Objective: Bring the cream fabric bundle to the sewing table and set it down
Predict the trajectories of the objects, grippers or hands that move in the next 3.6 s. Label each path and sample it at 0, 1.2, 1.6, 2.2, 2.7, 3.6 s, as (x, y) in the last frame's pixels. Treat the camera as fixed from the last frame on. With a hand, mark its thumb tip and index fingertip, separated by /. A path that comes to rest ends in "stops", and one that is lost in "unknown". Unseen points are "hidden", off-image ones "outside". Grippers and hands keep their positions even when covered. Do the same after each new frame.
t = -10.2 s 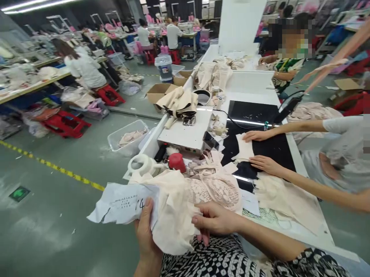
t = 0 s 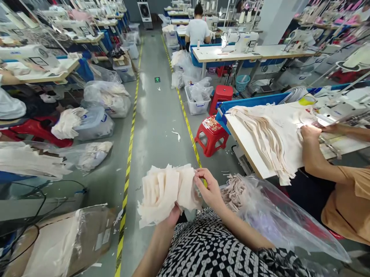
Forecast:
cream fabric bundle with paper tags: (170, 192) (148, 101) (145, 80) (136, 70) (135, 51) (134, 44)
left hand: (181, 188)/(189, 185) (150, 106)/(155, 104) unknown
right hand: (196, 177)/(194, 179) (154, 95)/(150, 93) (147, 84)/(142, 80) (142, 66)/(140, 64) (142, 45)/(140, 43) (135, 39)/(135, 39)

